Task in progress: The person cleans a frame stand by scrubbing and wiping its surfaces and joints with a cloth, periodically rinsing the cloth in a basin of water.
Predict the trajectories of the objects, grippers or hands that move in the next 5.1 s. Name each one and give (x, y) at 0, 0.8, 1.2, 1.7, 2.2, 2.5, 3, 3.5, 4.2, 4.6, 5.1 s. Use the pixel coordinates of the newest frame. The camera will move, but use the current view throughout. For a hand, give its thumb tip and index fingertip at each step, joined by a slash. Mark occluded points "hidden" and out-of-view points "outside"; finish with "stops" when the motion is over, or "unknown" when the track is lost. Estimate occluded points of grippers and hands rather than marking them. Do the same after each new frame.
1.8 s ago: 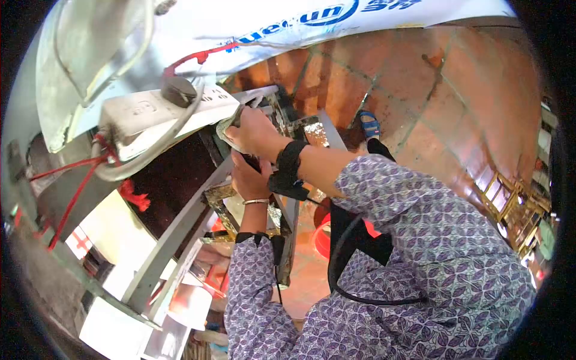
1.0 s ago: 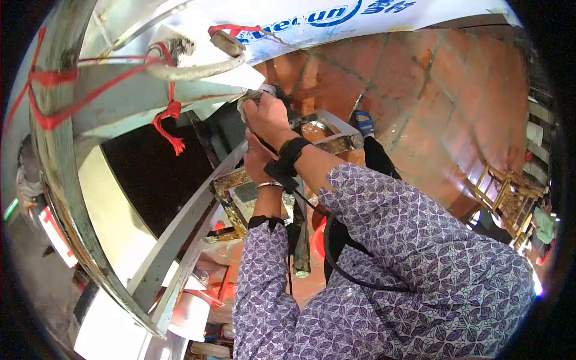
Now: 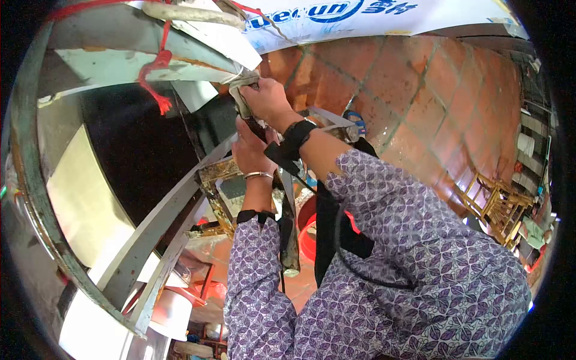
grey cleaning cloth: (241, 88) (239, 92) (235, 92) (239, 90) (240, 90) (239, 96) (240, 99) (258, 127) (227, 110) (209, 115) (216, 140)
left hand: (272, 130)/(241, 122) (266, 131)/(235, 119) (267, 130)/(236, 118) (266, 130)/(237, 117) (267, 127)/(235, 114) (266, 131)/(234, 120) (265, 132)/(239, 123) (264, 141)/(241, 117) (199, 117)/(198, 101) (184, 99)/(179, 94) (219, 143)/(213, 141)
right hand: (244, 88)/(252, 90) (239, 91)/(250, 87) (234, 89)/(249, 80) (236, 85)/(253, 82) (237, 84)/(251, 78) (244, 101)/(253, 96) (233, 94)/(250, 85) (267, 141)/(270, 129) (313, 146)/(307, 132) (305, 145)/(308, 140) (307, 149)/(313, 146)

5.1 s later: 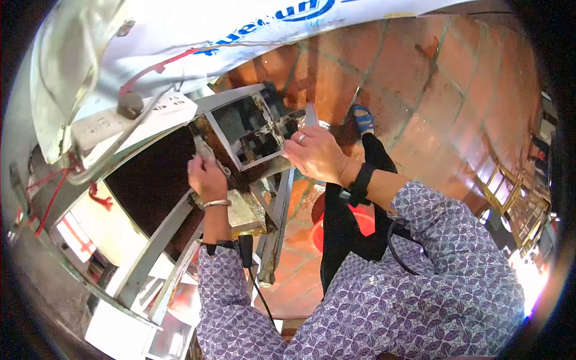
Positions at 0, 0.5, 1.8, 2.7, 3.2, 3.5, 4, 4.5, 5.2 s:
grey cleaning cloth: (203, 151) (215, 145) (231, 103) (228, 106) (229, 107) (225, 106) (214, 114) (221, 98) (239, 110)
left hand: (206, 154)/(202, 152) (231, 155)/(225, 148) (234, 168)/(204, 161) (220, 191)/(194, 183) (226, 193)/(211, 179) (218, 188)/(202, 178) (213, 186)/(187, 181) (201, 172)/(188, 169) (190, 152)/(180, 156)
right hand: (290, 154)/(296, 150) (287, 163)/(293, 158) (230, 99)/(223, 85) (233, 106)/(220, 97) (236, 107)/(222, 97) (222, 110)/(218, 105) (213, 115)/(212, 115) (224, 100)/(216, 94) (238, 103)/(233, 103)

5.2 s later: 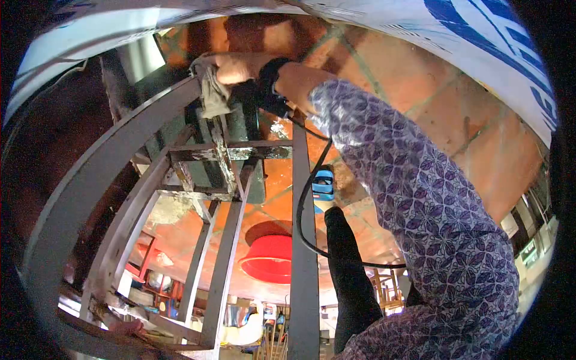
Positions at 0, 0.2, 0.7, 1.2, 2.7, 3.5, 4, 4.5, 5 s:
grey cleaning cloth: (211, 85) (182, 100) (225, 74) (224, 113) (273, 133) (282, 174) (287, 180) (258, 313) (256, 358)
left hand: (144, 353)/(109, 326) outside/(118, 333) outside/(126, 331) outside/(121, 330) (161, 355)/outside (164, 354)/(127, 359) (152, 354)/(108, 339) (155, 349)/(111, 344) (152, 349)/(110, 347)
right hand: (216, 74)/(206, 65) (190, 93)/(165, 82) (211, 74)/(209, 69) (211, 119)/(222, 120) (279, 137)/(283, 133) (290, 199)/(298, 186) (284, 218)/(285, 204) (266, 325)/(277, 301) outside/(268, 349)

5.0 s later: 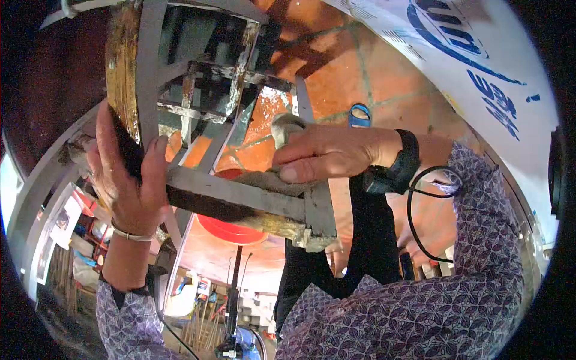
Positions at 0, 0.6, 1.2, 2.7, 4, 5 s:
grey cleaning cloth: (277, 162) (283, 97) (310, 193) (228, 168) (290, 180) (262, 207)
left hand: (151, 135)/(106, 97) (141, 143)/(98, 103) (154, 144)/(105, 103) (144, 139)/(117, 99) (142, 141)/(113, 102) (131, 143)/(107, 116)
right hand: (284, 172)/(282, 170) (282, 92)/(282, 93) (340, 258)/(308, 226) (243, 193)/(247, 179) (294, 224)/(301, 203) (282, 225)/(292, 216)

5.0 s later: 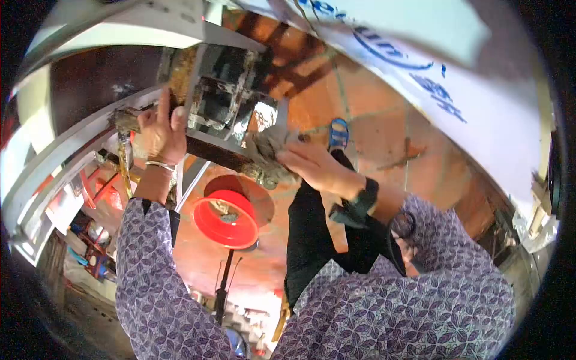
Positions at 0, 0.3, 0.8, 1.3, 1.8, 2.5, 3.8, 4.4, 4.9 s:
grey cleaning cloth: (268, 155) (305, 127) (313, 134) (272, 98) (302, 105) (279, 87) (233, 212) stops
left hand: (178, 107)/(163, 86) (172, 108)/(159, 87) (238, 207)/(249, 184) (216, 171)/(217, 160) (225, 167)/(218, 161) (211, 160)/(206, 154) (277, 260)/(276, 257) (275, 282)/(274, 277) (274, 277)/(270, 270)
right hand: (283, 154)/(289, 158) (299, 141)/(290, 138) (248, 246)/(241, 232) (208, 166)/(201, 142) (222, 172)/(210, 150) (207, 166)/(198, 144) (239, 170)/(233, 141) (440, 163)/(439, 169) (433, 177)/(434, 180)

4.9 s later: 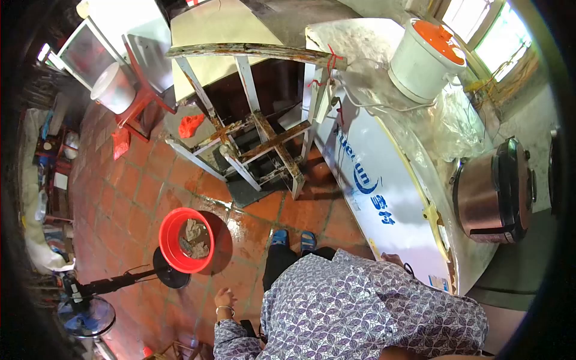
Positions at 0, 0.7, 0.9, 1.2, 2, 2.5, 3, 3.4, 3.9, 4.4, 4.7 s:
grey cleaning cloth: (199, 249) (199, 249) (199, 249) (199, 249) (201, 244) (205, 239) (200, 249) (181, 243) (176, 246) (178, 246) (181, 223)
left hand: (229, 287)/(226, 283) (231, 299)/(230, 297) (219, 288)/(219, 285) (210, 273)/(210, 271) (206, 243)/(205, 244) (205, 244)/(201, 239) (199, 244)/(200, 242) (178, 242)/(181, 241) (177, 243)/(181, 246) (169, 237)/(173, 240) (176, 221)/(178, 215)
right hand: (383, 250)/(382, 257) (361, 231)/(362, 235) (348, 232)/(350, 236) (298, 234)/(304, 236) (255, 252)/(260, 255) (251, 250)/(255, 253) (237, 251)/(240, 250) (183, 245)/(183, 237) (181, 249)/(181, 247) (184, 238)/(184, 234) (200, 221)/(201, 219)

